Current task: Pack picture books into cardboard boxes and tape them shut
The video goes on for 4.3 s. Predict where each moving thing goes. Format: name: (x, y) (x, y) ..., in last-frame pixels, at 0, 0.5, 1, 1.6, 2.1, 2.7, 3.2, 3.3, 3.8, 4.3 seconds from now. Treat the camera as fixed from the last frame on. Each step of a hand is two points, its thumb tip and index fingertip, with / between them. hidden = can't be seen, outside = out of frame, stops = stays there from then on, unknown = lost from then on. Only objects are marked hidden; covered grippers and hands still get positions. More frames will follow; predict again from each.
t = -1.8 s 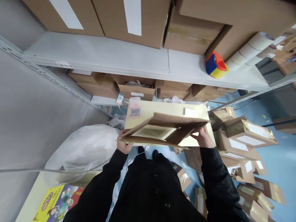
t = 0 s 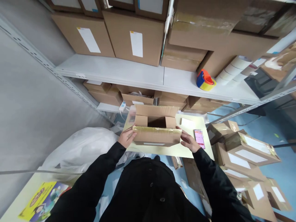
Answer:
brown cardboard box: (156, 127) (155, 127) (162, 123) (161, 133) (162, 130) (161, 131) (159, 132) (160, 132) stops
left hand: (136, 133)/(138, 129) (136, 129)/(134, 120) (145, 127)/(143, 119) (146, 132)/(144, 124) (147, 134)/(139, 123) (148, 134)/(142, 123) (146, 135)/(142, 124) (147, 135)/(142, 124) (160, 142)/(155, 126) (160, 142)/(155, 126)
right hand: (179, 141)/(174, 132) (177, 131)/(175, 128) (183, 129)/(180, 125) (179, 135)/(177, 133) (177, 127)/(182, 115) (175, 131)/(175, 125) (175, 133)/(174, 127) (175, 132)/(174, 126) (196, 105)/(195, 102) (198, 77)/(202, 79)

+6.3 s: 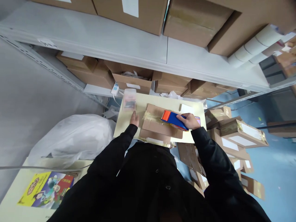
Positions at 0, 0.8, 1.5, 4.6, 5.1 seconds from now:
blue and orange tape dispenser: (175, 120) (188, 122) (184, 126) (187, 130) (187, 130)
right hand: (177, 116)/(182, 123) (191, 121)/(195, 125) (183, 123)/(187, 124) (185, 112)/(188, 106) (170, 129)/(177, 114)

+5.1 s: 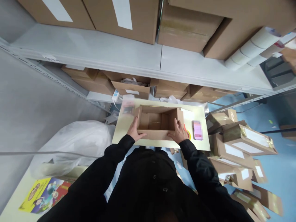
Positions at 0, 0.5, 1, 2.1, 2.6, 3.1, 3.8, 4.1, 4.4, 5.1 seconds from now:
brown cardboard box: (158, 122) (163, 119) (163, 117) (167, 126) (167, 126) (166, 118) (166, 121) (163, 118) (163, 119) (158, 120)
item in translucent pink-white wrap: (128, 105) (128, 105) (129, 104) (165, 127) (165, 122) (165, 122) (165, 122) (165, 122) hidden hidden
left hand: (145, 134)/(137, 117) (128, 119)/(126, 115) (126, 113)/(124, 110) (154, 122)/(149, 112) (138, 123)/(125, 111) (146, 131)/(145, 119) (149, 121)/(147, 105) (152, 115)/(148, 103) (143, 116)/(145, 110) (148, 121)/(132, 110)
right hand: (167, 136)/(173, 120) (145, 137)/(137, 123) (145, 135)/(137, 124) (171, 127)/(171, 127) (184, 129)/(186, 122) (182, 117)/(178, 106) (186, 125)/(185, 116) (179, 135)/(176, 123) (177, 131)/(176, 123) (169, 124)/(173, 113)

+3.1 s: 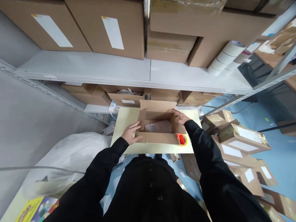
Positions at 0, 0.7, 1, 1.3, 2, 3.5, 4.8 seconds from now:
brown cardboard box: (157, 122) (158, 124) (157, 121) (156, 123) (152, 125) (143, 134) (143, 134)
blue and orange tape dispenser: (182, 139) (182, 139) (182, 139) (182, 139) (182, 139) (154, 125) (158, 125)
left hand: (141, 137)/(140, 126) (143, 127)/(141, 112) (146, 121)/(142, 110) (137, 122)/(140, 118) (143, 127)/(127, 118) (140, 124)/(139, 120) (150, 126)/(148, 124)
right hand: (176, 120)/(171, 110) (179, 128)/(177, 119) (174, 138)/(170, 127) (172, 135)/(170, 127) (163, 128)/(167, 118) (159, 120)/(165, 125) (163, 121)/(170, 125)

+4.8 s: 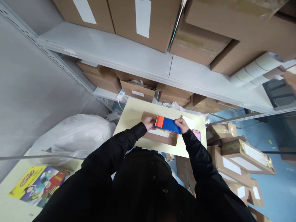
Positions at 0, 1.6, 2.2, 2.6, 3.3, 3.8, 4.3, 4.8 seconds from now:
left hand: (159, 124)/(157, 121) (159, 128)/(153, 130) (170, 122)/(170, 118) (164, 118)/(167, 107) (158, 114)/(156, 114) (158, 115)/(157, 117) (158, 114)/(156, 116) (155, 113)/(154, 114)

